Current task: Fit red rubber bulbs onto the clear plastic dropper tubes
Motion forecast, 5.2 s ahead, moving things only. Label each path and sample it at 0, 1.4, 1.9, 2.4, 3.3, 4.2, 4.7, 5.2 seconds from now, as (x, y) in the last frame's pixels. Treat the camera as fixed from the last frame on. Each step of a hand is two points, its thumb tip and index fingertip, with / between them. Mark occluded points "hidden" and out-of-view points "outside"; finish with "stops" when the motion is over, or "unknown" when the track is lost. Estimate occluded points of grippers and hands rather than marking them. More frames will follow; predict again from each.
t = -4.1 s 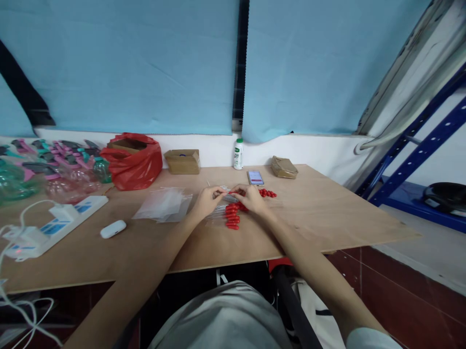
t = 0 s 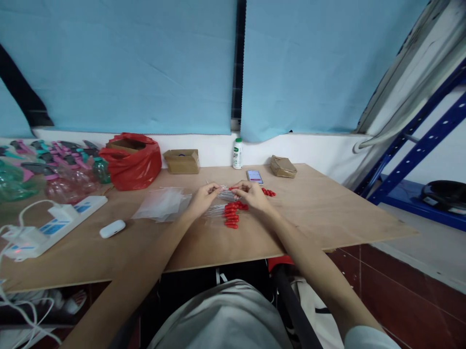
red rubber bulb: (233, 188) (232, 189) (232, 190) (233, 193) (230, 193) (230, 203) hidden hidden
clear plastic dropper tube: (223, 188) (222, 188) (223, 189) (225, 192) (222, 192) (221, 201) hidden hidden
left hand: (223, 189)/(223, 193) (225, 190)/(223, 190) (224, 190)/(224, 193) (225, 192)/(225, 196) (226, 192)/(227, 195) (224, 198)/(226, 203) (223, 194)/(224, 197) (214, 191)/(217, 191)
right hand: (233, 191)/(232, 191) (232, 192)/(230, 189) (232, 193)/(232, 191) (232, 195)/(233, 195) (234, 193)/(233, 194) (226, 202)/(229, 205) (245, 183)/(242, 185) (242, 196)/(243, 195)

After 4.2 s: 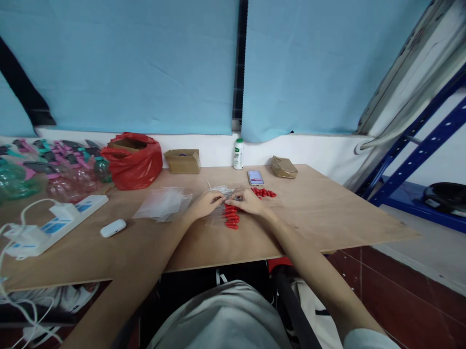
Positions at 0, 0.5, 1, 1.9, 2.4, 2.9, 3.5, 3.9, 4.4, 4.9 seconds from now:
left hand: (225, 199)/(226, 203) (223, 195)/(224, 198) (214, 191)/(217, 191) (223, 191)/(226, 185) (223, 191)/(227, 193) (223, 192)/(227, 193) stops
right hand: (227, 202)/(229, 205) (245, 183)/(242, 186) (243, 196)/(244, 196) (241, 189)/(239, 187) (247, 182)/(243, 183) (267, 189)/(276, 191) (267, 188)/(274, 190) (269, 180)/(267, 179) (233, 193)/(231, 191) (231, 196)/(230, 194)

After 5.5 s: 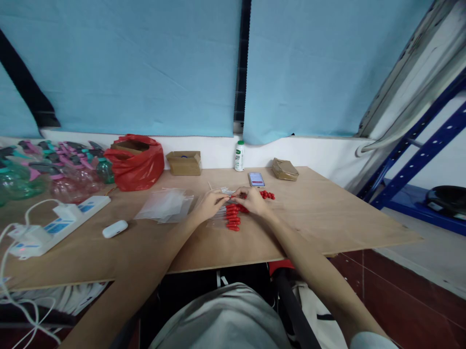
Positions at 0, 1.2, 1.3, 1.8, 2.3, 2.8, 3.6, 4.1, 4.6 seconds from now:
left hand: (229, 198)/(231, 200) (229, 197)/(230, 198) (229, 197)/(229, 198) (227, 199)/(228, 198) (227, 195)/(228, 194) (227, 197)/(228, 198) (227, 198)/(229, 186) (226, 194)/(227, 199) (225, 196)/(229, 196)

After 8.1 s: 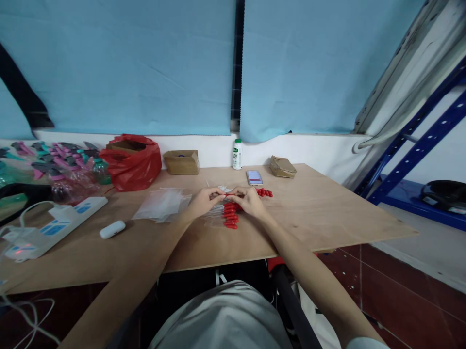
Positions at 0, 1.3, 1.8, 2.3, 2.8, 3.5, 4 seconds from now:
red rubber bulb: (229, 195) (227, 191) (228, 191) (228, 191) (226, 204) hidden hidden
clear plastic dropper tube: (223, 195) (219, 190) (220, 190) (222, 190) (217, 206) hidden hidden
left hand: (225, 196)/(226, 197) (220, 191)/(220, 191) (221, 192)/(220, 192) (222, 192)/(221, 193) (217, 189)/(219, 198) stops
right hand: (229, 197)/(227, 198) (230, 193)/(229, 190) (231, 193)/(231, 193) (233, 192)/(233, 194) (227, 208)/(225, 205) (228, 215)/(226, 210) (227, 217)/(225, 211)

